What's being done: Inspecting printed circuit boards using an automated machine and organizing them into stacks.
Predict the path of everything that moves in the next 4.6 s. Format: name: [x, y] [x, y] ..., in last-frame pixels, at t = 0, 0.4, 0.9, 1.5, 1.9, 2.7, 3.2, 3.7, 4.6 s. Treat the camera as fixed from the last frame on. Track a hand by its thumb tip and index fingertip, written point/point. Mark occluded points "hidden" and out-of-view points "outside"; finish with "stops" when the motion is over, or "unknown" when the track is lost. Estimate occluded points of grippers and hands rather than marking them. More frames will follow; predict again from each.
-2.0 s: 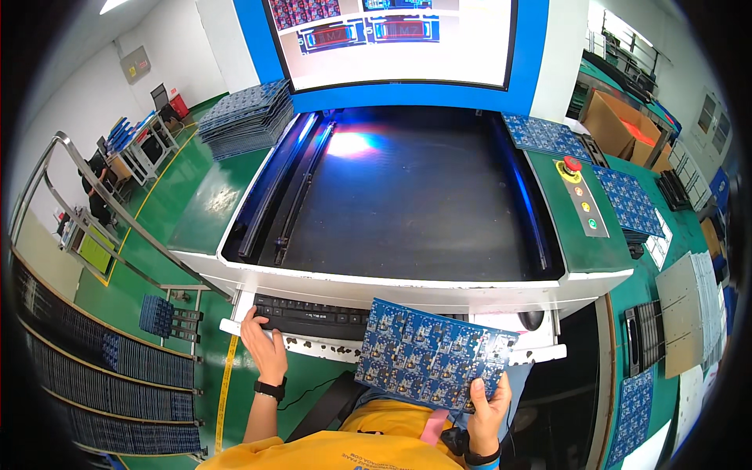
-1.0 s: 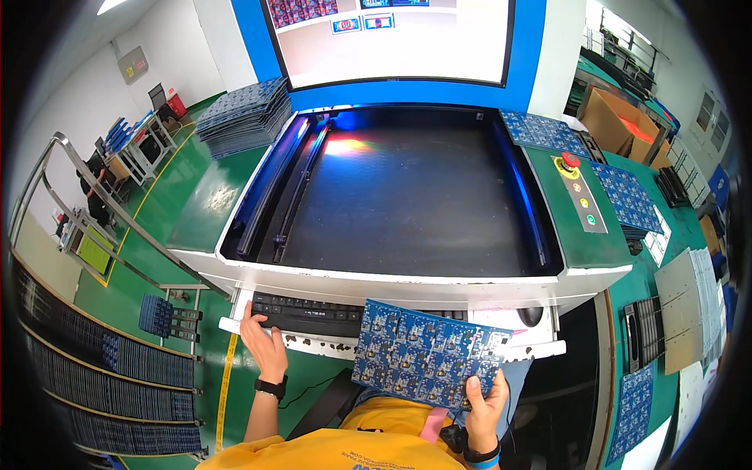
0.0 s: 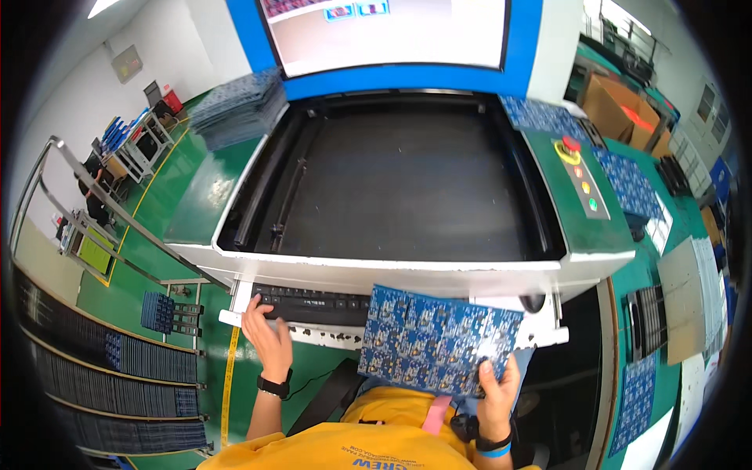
blue circuit board panel: [437, 342] [440, 321] [440, 333] [436, 331] [428, 322] [351, 304] [428, 303] [515, 340] [552, 354]
left hand: [279, 322]/[272, 311] [361, 408]/[369, 329] [406, 377]/[400, 341] [403, 377]/[397, 340] [400, 371]/[387, 330] [358, 352]/[348, 326] [413, 373]/[406, 319] [485, 406]/[485, 338] [523, 413]/[531, 358]
right hand: [484, 364]/[487, 345] [521, 340]/[507, 319] [528, 348]/[491, 329] [525, 344]/[487, 327] [478, 375]/[478, 340] [515, 376]/[521, 355] unknown

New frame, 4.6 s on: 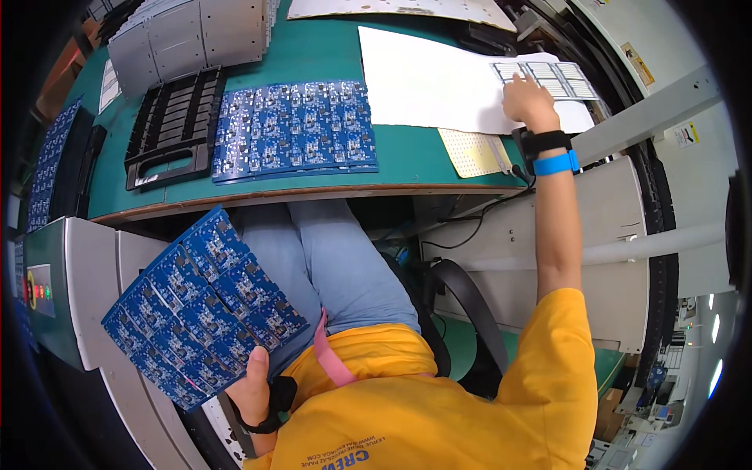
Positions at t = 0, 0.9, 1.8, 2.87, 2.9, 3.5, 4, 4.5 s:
blue circuit board panel: [200, 309] [196, 312] [202, 307] [210, 307] [210, 308] [215, 305] [231, 306] [215, 320]
metal tweezers: [501, 156] hidden [523, 163] [500, 169] [500, 170] [495, 180] [514, 219] [313, 344]
white LED panel: [544, 80] [362, 53] stops
left hand: [256, 350]/[208, 324] [256, 352]/[201, 329] [255, 347]/[204, 325] [262, 346]/[213, 324] [262, 346]/[214, 324] [274, 344]/[225, 321] [307, 342]/[272, 317] [293, 345]/[271, 326]
right hand: [507, 97]/[510, 89] [410, 91]/[394, 63] [520, 163]/[521, 159] [485, 158]/[490, 158] [484, 159]/[490, 159] [481, 163]/[489, 164] [484, 181]/[488, 182] [324, 340]/[339, 343]

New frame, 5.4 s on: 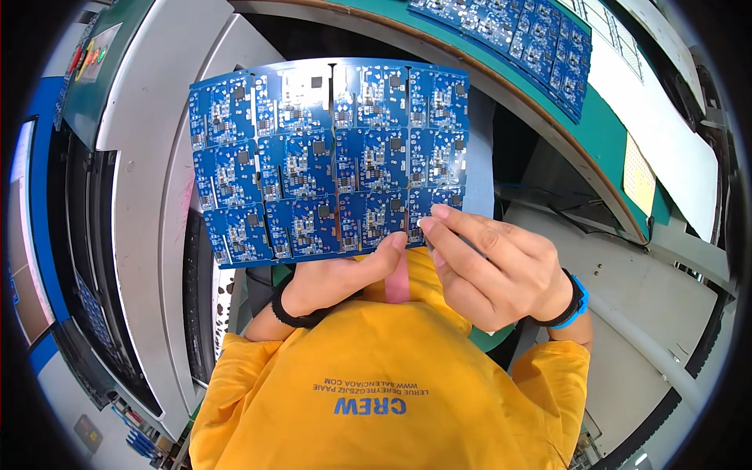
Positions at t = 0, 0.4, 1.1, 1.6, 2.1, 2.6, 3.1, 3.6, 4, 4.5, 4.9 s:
blue circuit board panel: [333, 160] [325, 158] [333, 155] [338, 154] [333, 157] [335, 152] [337, 155] [359, 157] [320, 144] hidden [87, 46]
metal tweezers: [429, 244] [566, 297] [646, 193] stops
left hand: [401, 246]/[400, 210] [390, 241]/[376, 196] [393, 243]/[382, 200] [397, 239]/[392, 203] [390, 242]/[382, 201] [392, 232]/[390, 195] [394, 232]/[392, 199] [395, 260]/[399, 193] [367, 244]/[367, 172] [351, 183]/[358, 158] [371, 163]/[370, 144]
right hand: [448, 251]/[460, 262] [536, 217]/[558, 236] [573, 181]/[571, 162] [459, 206]/[460, 159] [457, 207]/[455, 159] [455, 197]/[453, 154] [448, 195]/[449, 159] [471, 189]/[469, 152] [430, 220]/[410, 177] unknown

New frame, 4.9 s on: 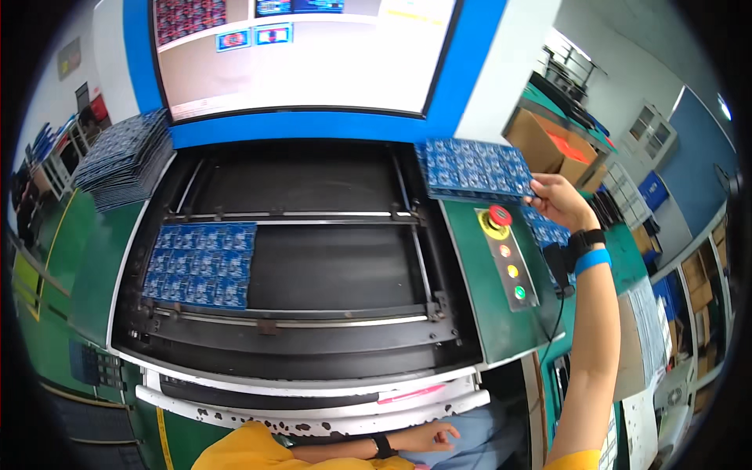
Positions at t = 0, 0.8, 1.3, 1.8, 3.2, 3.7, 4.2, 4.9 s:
white LED panel: [606, 435] [606, 435] [606, 435] [606, 435] [606, 435] [606, 438] [627, 458] [592, 458]
left hand: [452, 447]/[458, 437] [453, 456]/[456, 448] [343, 422]/[346, 406] [229, 408]/[221, 388] [550, 446]/[571, 428] [547, 453]/[568, 437] [553, 451]/[565, 434] [562, 435]/[565, 430]
right hand: [531, 179]/[524, 181] [495, 365]/[488, 348] [458, 450]/[456, 434] [487, 467]/[491, 452] [608, 469]/outside [595, 463]/outside unknown

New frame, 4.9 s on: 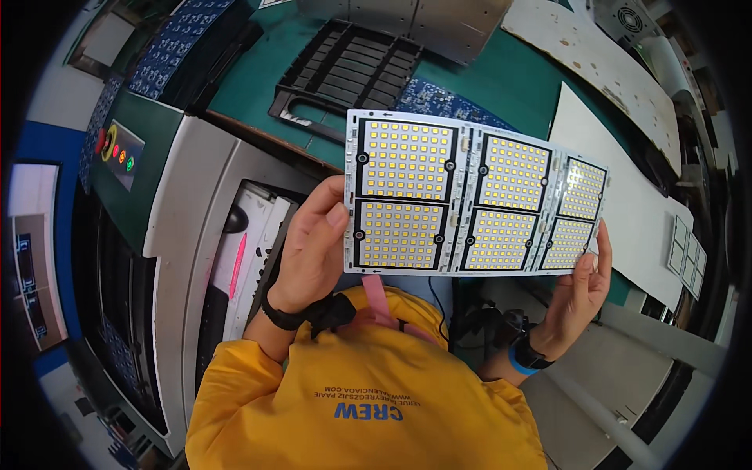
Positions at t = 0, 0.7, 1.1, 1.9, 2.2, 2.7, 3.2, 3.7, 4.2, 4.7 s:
white LED panel: [482, 202] [475, 202] [474, 203] [470, 204] [469, 204] [465, 202] [449, 72] outside outside outside
left hand: [338, 211]/[366, 183] [321, 193]/[352, 173] [309, 191]/[344, 166] [297, 185]/[330, 154] [294, 184]/[329, 155] [293, 182]/[327, 155] [258, 46]/[263, 30] outside outside outside
right hand: [587, 254]/[596, 223] [597, 253]/[598, 225] [595, 258]/[596, 229] [588, 260]/[589, 230] [585, 260]/[586, 230] [583, 258]/[583, 226] [578, 183]/[596, 171] [482, 40]/[496, 40] [477, 45]/[497, 45] [518, 54]/[519, 55]

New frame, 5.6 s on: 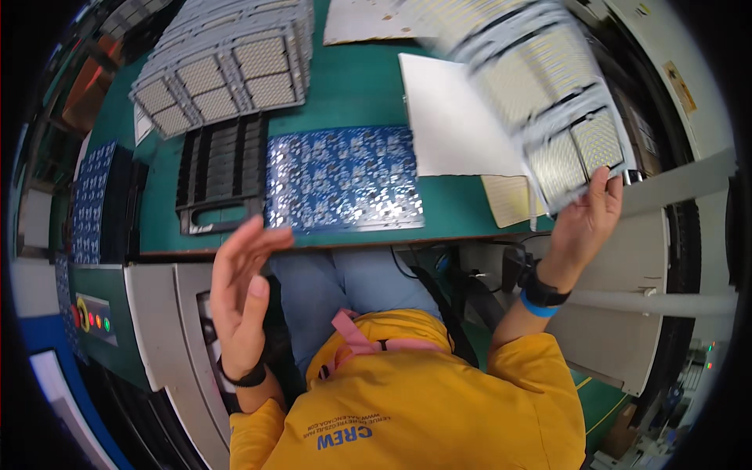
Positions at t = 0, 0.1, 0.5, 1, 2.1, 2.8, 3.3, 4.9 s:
white LED panel: [535, 82] [428, 156] [332, 243] [326, 243] [330, 236] [218, 138] [207, 108] [173, 116]
blue circuit board panel: hidden hidden hidden hidden hidden [521, 12] [521, 12] [407, 326]
left hand: [260, 277]/[259, 220] [239, 266]/[244, 216] [225, 286]/[237, 270] [229, 287]/[239, 272] [218, 276]/[230, 257] [113, 216]/[137, 175] [123, 139]/[145, 134] [247, 314]/[284, 272]
right hand: [604, 168]/[603, 151] [570, 169]/[559, 150] [481, 166]/[460, 150] [480, 167]/[457, 147] [470, 174]/[453, 137] [371, 97]/[359, 83] [306, 93]/[310, 91] [481, 202]/[478, 190]

